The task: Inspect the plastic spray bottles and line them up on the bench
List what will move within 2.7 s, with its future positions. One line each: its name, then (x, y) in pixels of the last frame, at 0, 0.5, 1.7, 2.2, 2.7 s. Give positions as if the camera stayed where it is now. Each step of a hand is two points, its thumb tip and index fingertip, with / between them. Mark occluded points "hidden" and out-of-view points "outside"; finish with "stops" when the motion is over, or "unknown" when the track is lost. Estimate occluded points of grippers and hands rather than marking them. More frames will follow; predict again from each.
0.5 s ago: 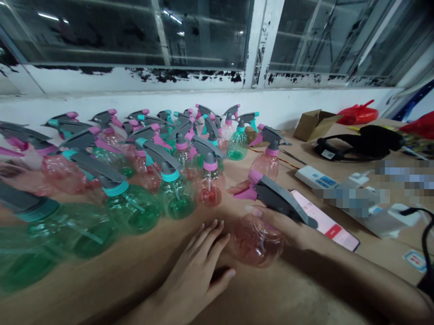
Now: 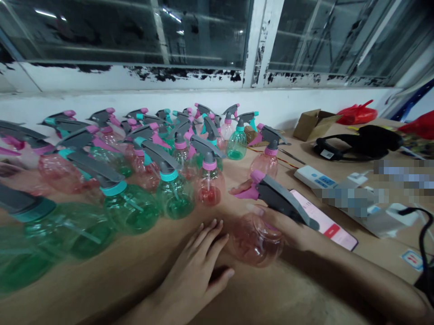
right hand: (249, 208)/(235, 209) (253, 203)/(249, 205) (258, 200)/(264, 205) (257, 202)/(254, 201) (256, 199)/(259, 205)

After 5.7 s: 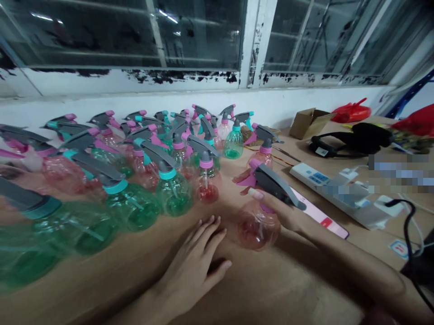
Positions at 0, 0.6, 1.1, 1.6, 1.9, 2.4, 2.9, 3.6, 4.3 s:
pink spray bottle with grey and pink trigger head: hidden (262, 217) (264, 214) (245, 178) (237, 170) (236, 166) stops
pink spray bottle with grey and pink trigger head: (263, 154) (263, 154) (263, 154) (263, 154) (263, 154) (263, 154) (263, 154) (288, 162) (248, 234)
left hand: (228, 261)/(227, 233) (227, 259)/(226, 232) (226, 259)/(225, 233) (226, 259)/(225, 232) (225, 260)/(226, 233) (224, 260)/(225, 232) (224, 257)/(226, 230) (232, 246)/(237, 228) (252, 270)/(230, 221)

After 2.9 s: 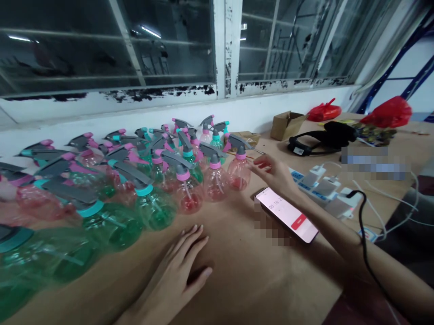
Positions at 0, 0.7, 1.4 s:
pink spray bottle with grey and pink trigger head: (239, 167) (261, 169) (222, 246)
left hand: (207, 267)/(209, 240) (212, 255)/(216, 237) (229, 277)/(208, 231)
right hand: (249, 167)/(253, 165) (253, 177)/(258, 164) (221, 274)/(225, 220)

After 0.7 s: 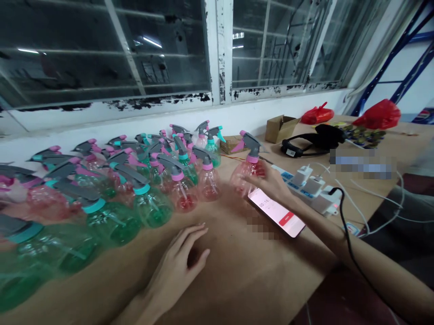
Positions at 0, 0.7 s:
pink spray bottle with grey and pink trigger head: (248, 170) (209, 239)
left hand: (203, 250)/(207, 233) (217, 268)/(199, 227)
right hand: (241, 178)/(248, 166) (208, 263)/(215, 217)

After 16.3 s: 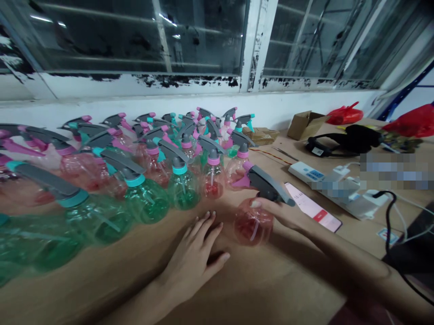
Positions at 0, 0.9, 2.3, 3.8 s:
pink spray bottle with grey and pink trigger head: (257, 210) (268, 212) (264, 159) (212, 206)
left hand: (226, 254)/(222, 227) (224, 250)/(219, 225) (222, 251)/(221, 222) outside
right hand: (248, 199)/(259, 207) (272, 209)/(266, 196) (267, 156)/(263, 150) outside

